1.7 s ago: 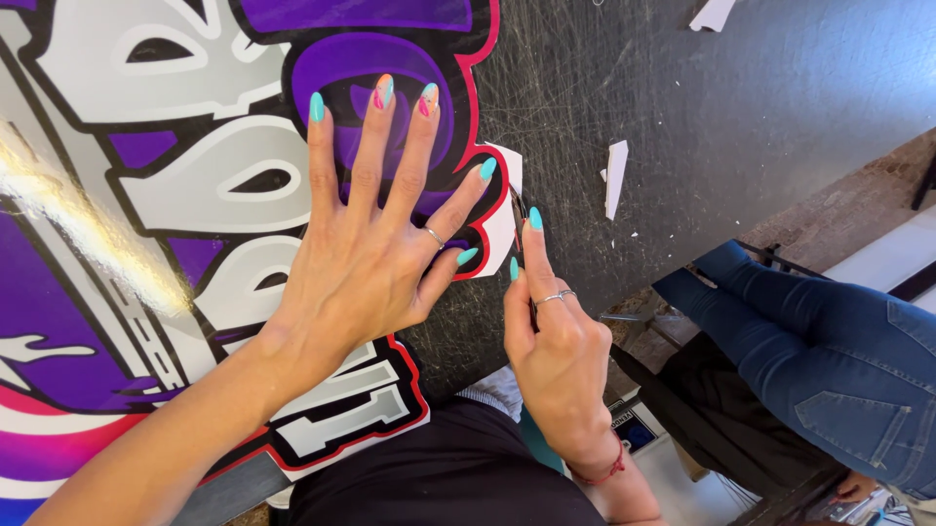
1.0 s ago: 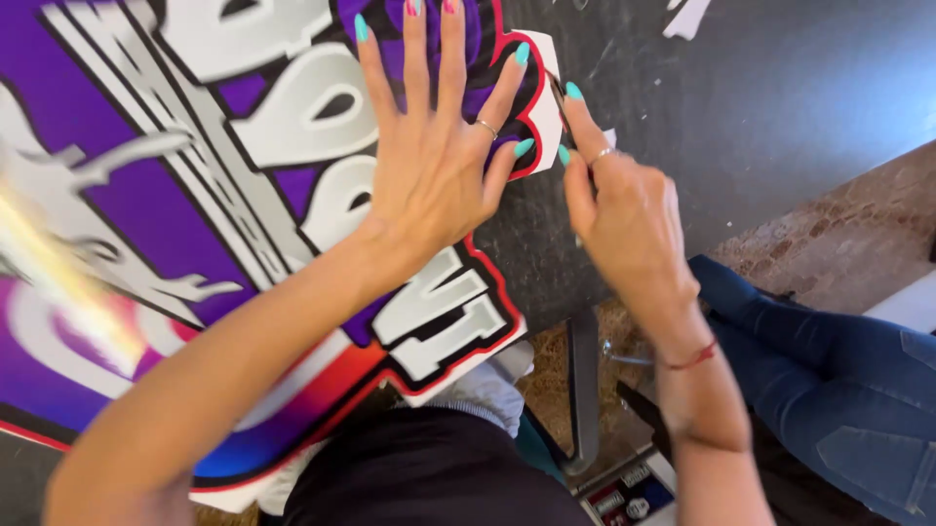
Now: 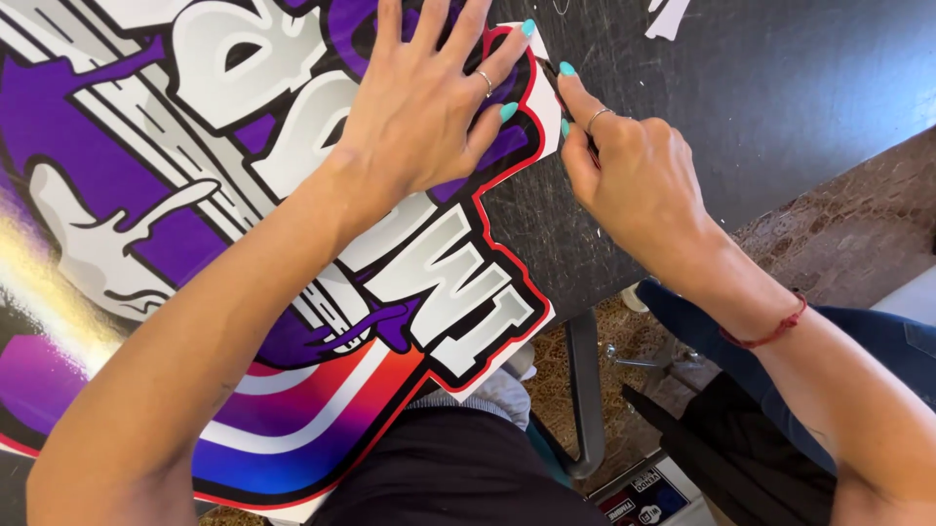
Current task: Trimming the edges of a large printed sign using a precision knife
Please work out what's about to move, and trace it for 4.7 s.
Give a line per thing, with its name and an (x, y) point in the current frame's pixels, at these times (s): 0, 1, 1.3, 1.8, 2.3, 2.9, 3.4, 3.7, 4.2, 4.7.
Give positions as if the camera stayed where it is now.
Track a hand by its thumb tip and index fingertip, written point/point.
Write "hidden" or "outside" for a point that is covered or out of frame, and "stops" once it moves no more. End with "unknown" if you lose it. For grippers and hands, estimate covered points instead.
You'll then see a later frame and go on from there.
red precision knife: (562, 99) (553, 111) (553, 121) (545, 120) (581, 157) (540, 150) (534, 149) (532, 148) (541, 155) (588, 151)
left hand: (501, 104)/(520, 27) (498, 102)/(509, 31) (498, 104)/(508, 32) (496, 103)/(506, 30) (492, 105)/(510, 29) (494, 98)/(513, 24) (494, 98)/(510, 27) (494, 100)/(510, 26) (498, 106)/(504, 29) (501, 130)/(508, 46)
right hand: (582, 131)/(567, 80) (570, 144)/(562, 95) (568, 149)/(558, 96) (561, 151)/(548, 98) (561, 167)/(595, 101) (534, 163)/(547, 106) (528, 160)/(542, 103) (530, 162)/(542, 105) (529, 158)/(525, 103) (586, 177)/(590, 110)

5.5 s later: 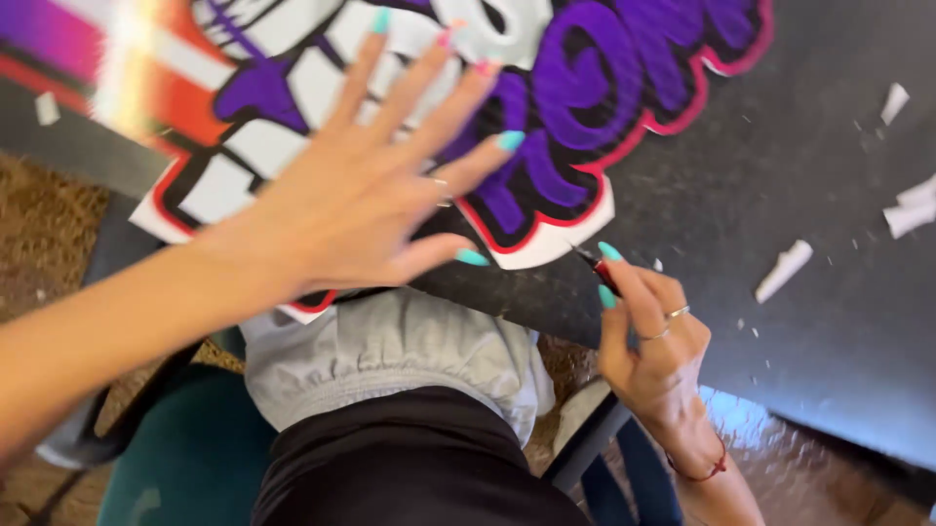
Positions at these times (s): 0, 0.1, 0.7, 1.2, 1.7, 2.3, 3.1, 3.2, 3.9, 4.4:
red precision knife: (604, 272) (586, 250) (622, 251) (623, 247) (622, 240) (627, 240) (635, 242) (635, 243) (641, 237) (732, 249)
left hand: (473, 256)/(514, 138) (513, 258)/(550, 142) (549, 251)/(598, 158) (551, 251)/(601, 155) (552, 250)/(601, 155) (551, 261)/(599, 161) (545, 263)/(597, 164) (545, 263)/(597, 165) (551, 260)/(599, 167) (569, 259)/(621, 155)
right hand: (632, 292)/(611, 258) (637, 272)/(599, 243) (641, 240)/(585, 235) (642, 239)/(585, 233) (643, 234)/(580, 226) (671, 236)/(584, 227) (675, 235)/(594, 228) (675, 235)/(595, 229) (656, 231)/(601, 227) (762, 267)/(709, 247)

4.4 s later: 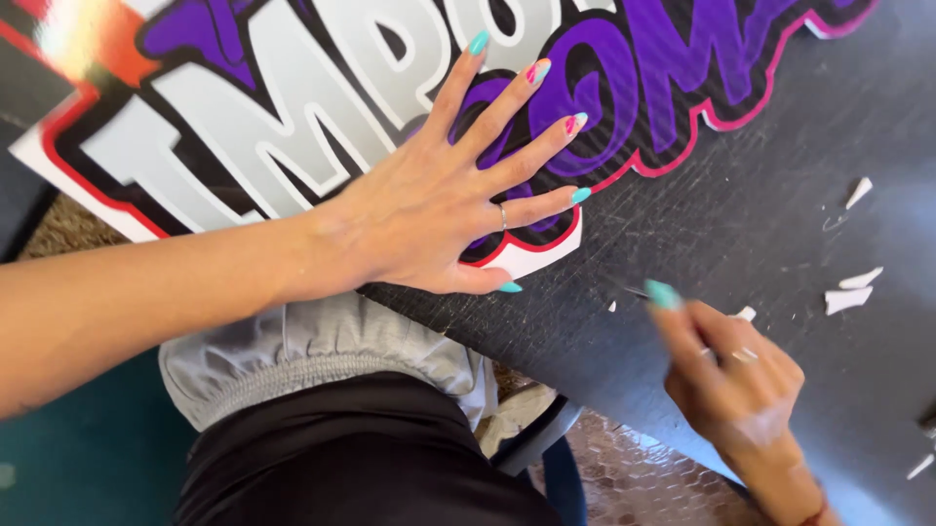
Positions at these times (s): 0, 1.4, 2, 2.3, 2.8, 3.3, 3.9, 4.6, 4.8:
red precision knife: (676, 310) (646, 295) (651, 281) (651, 273) (653, 254) (624, 286) (622, 331) (578, 320) (578, 319)
left hand: (515, 292)/(589, 196) (636, 264)/(716, 229) (616, 258)/(708, 231) (625, 253)/(717, 224) (631, 242)/(710, 213) (609, 264)/(681, 241) (585, 277)/(662, 261) (591, 271)/(660, 261) (592, 271)/(660, 260)
right hand: (700, 333)/(655, 304) (644, 333)/(666, 290) (635, 335)/(666, 287) (639, 326)/(665, 277) (640, 313)/(670, 262) (606, 340)/(640, 294) (599, 355)/(648, 320) (563, 343)/(603, 308) (563, 342)/(602, 309)

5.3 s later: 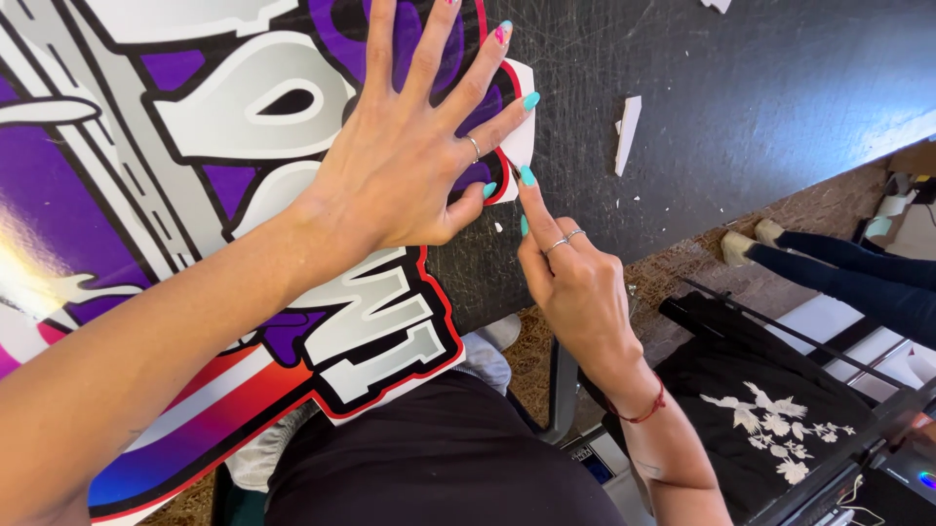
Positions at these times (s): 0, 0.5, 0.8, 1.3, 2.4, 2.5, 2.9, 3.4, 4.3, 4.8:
red precision knife: (526, 205) (532, 225) (533, 229) (534, 244) (524, 251) (522, 253) (517, 261) (526, 271) (505, 263) (489, 270)
left hand: (484, 193)/(530, 103) (485, 196)/(529, 104) (482, 193)/(530, 104) (485, 192)/(528, 103) (486, 191)/(520, 101) (485, 191)/(520, 101) (480, 193)/(518, 102) (498, 197)/(549, 117) (490, 181)/(537, 105) (487, 180)/(532, 101)
right hand: (536, 232)/(530, 184) (538, 238)/(531, 188) (538, 243)/(531, 191) (534, 249)/(529, 194) (523, 256)/(524, 202) (523, 257)/(523, 204) (515, 266)/(517, 209) (521, 275)/(532, 222) (500, 275)/(510, 233) (484, 279)/(475, 284)

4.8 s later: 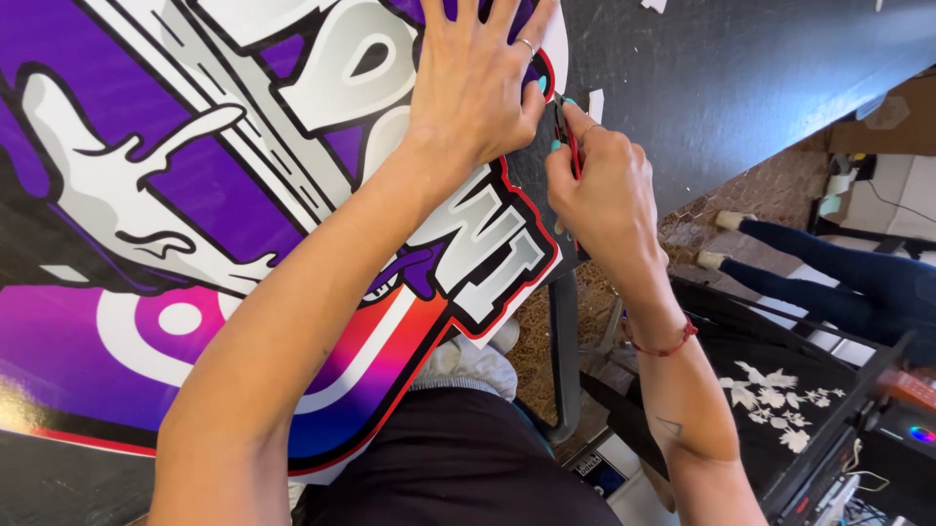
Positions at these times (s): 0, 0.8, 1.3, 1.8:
red precision knife: (570, 146) (551, 150) (575, 171) (673, 96)
left hand: (534, 80)/outside (532, 82)/outside (534, 97)/outside (553, 165)/(525, 32)
right hand: (570, 155)/(563, 165) (554, 161)/(551, 174) (578, 196)/(569, 137) (665, 118)/(646, 90)

